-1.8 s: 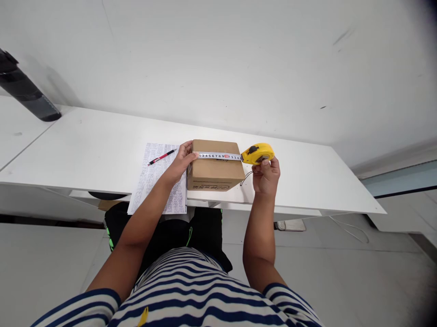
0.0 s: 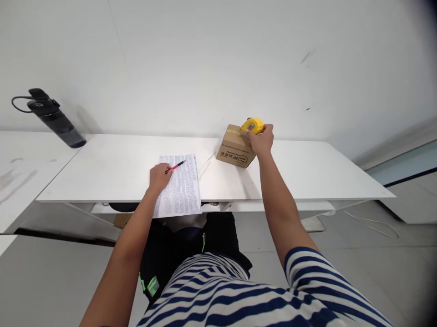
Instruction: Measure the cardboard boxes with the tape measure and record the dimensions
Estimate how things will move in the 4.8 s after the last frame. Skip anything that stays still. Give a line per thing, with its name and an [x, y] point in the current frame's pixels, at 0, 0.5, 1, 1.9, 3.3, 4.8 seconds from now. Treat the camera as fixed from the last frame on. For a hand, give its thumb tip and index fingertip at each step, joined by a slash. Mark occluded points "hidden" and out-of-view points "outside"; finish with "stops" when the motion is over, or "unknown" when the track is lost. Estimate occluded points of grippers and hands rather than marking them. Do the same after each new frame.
yellow tape measure: [253, 125] [243, 131] stops
red and black pen: [175, 166] [174, 166] [189, 169] [211, 171] stops
left hand: [171, 170]/[172, 169] [170, 169]/[170, 170] [187, 174]/[187, 176] [202, 162]/[194, 154] stops
right hand: [246, 131]/[257, 127] [247, 140]/[245, 127] [202, 174]/[199, 165] [194, 169]/[204, 178] [194, 171]/[206, 178] [197, 168]/[204, 177]

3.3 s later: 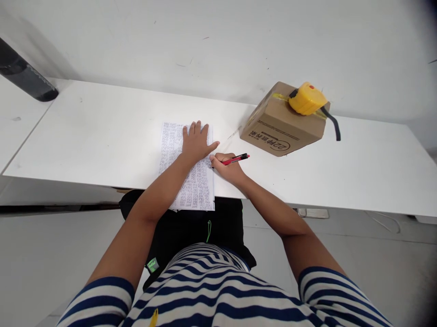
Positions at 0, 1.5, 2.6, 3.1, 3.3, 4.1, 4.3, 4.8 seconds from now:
left hand: [218, 141]/[207, 125] [218, 141]/[206, 125] [208, 136]/[202, 124] stops
right hand: [207, 156]/[223, 166] [212, 151]/[219, 164] [217, 143]/[210, 155] [221, 143]/[210, 154] [220, 143]/[211, 157] [221, 142]/[213, 159] stops

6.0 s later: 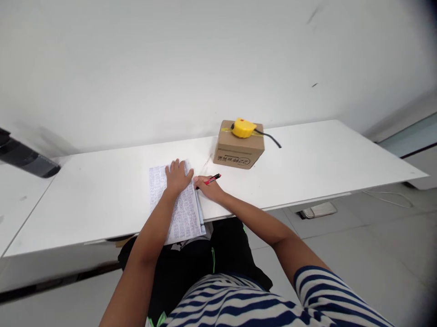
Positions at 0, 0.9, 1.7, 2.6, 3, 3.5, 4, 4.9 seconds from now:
brown cardboard box: [239, 146] [236, 145] [227, 170] [219, 173] [219, 173] [219, 173] [221, 172] [232, 179]
yellow tape measure: [243, 128] [240, 127] [235, 159] [266, 171] [315, 165] [326, 163] [269, 157] [271, 206]
red and black pen: [209, 181] [192, 182] [192, 182] [192, 182] hidden hidden hidden hidden
right hand: [194, 176]/[196, 187] [236, 134]/[242, 119] [228, 167]/[234, 147] [282, 167]/[261, 164] [338, 155]/[309, 163] [342, 160]/[314, 165] [281, 153]/[267, 157] [272, 217]/[272, 210]

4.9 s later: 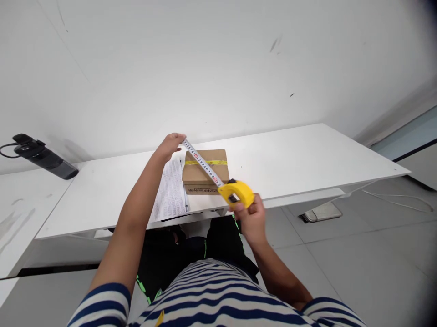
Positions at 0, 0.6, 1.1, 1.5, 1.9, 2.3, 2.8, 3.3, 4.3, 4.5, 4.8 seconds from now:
yellow tape measure: [236, 193] [212, 185] [212, 190] [220, 195] [226, 204] [238, 201] [242, 199] [249, 197] [253, 167] [255, 157] [238, 155]
left hand: [188, 137]/[186, 140] [217, 149]/[209, 155] [216, 145]/[209, 151] [195, 153]/[184, 158] [214, 208]/[204, 216] [205, 189]/[206, 161] [198, 190]/[181, 171] unknown
right hand: [235, 201]/[242, 199] [205, 195]/[211, 178] [209, 201]/[208, 185] [237, 202]/[220, 216] [231, 206]/[226, 213] [242, 205]/[233, 206] [247, 204]/[231, 194] [252, 200]/[246, 193] [248, 177]/[267, 162] [251, 163]/[265, 152] [236, 163]/[247, 150]

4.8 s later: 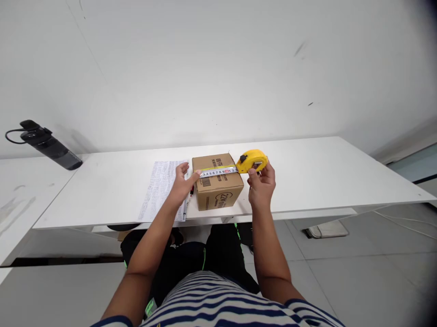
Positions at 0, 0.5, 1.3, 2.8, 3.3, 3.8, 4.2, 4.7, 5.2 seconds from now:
brown cardboard box: [216, 182] [218, 181] [217, 180] [216, 182] [216, 182] [217, 182] [215, 183] [214, 185] [234, 164]
yellow tape measure: [252, 162] [254, 165] [249, 170] [248, 171] [258, 163] [254, 159] [232, 165] [207, 171] [237, 149]
left hand: [197, 170]/[187, 164] [200, 169]/[193, 166] [198, 169]/[192, 167] [198, 170]/[192, 169] [198, 170]/[192, 169] [198, 170]/[192, 169] [198, 170]/[192, 169] [181, 172]/[199, 169] [161, 190]/[153, 183]
right hand: [250, 170]/[261, 157] [252, 173]/[254, 166] [239, 183]/[234, 185] [253, 178]/[241, 179] [255, 169]/[261, 162] [252, 167]/[263, 152] [230, 173]/[240, 155] [202, 179]/[215, 167] [226, 157]/[243, 147]

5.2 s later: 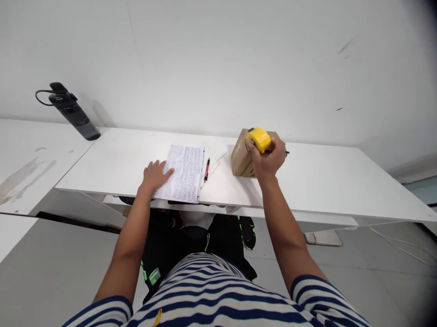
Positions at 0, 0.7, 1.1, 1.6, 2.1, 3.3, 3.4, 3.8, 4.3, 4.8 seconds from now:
brown cardboard box: [251, 154] [263, 147] stops
yellow tape measure: [259, 139] [218, 153] [213, 153] stops
red and black pen: [206, 170] [206, 170] [206, 170] [210, 173] [212, 160] stops
left hand: [175, 170]/[166, 162] [177, 176]/[166, 167] [204, 158]/[198, 148] [204, 164]/[202, 153] stops
right hand: [248, 146]/[266, 138] [217, 151]/[223, 154] [216, 150]/[222, 147] [210, 166]/[205, 161] [205, 160]/[200, 170] [202, 166]/[204, 175] stops

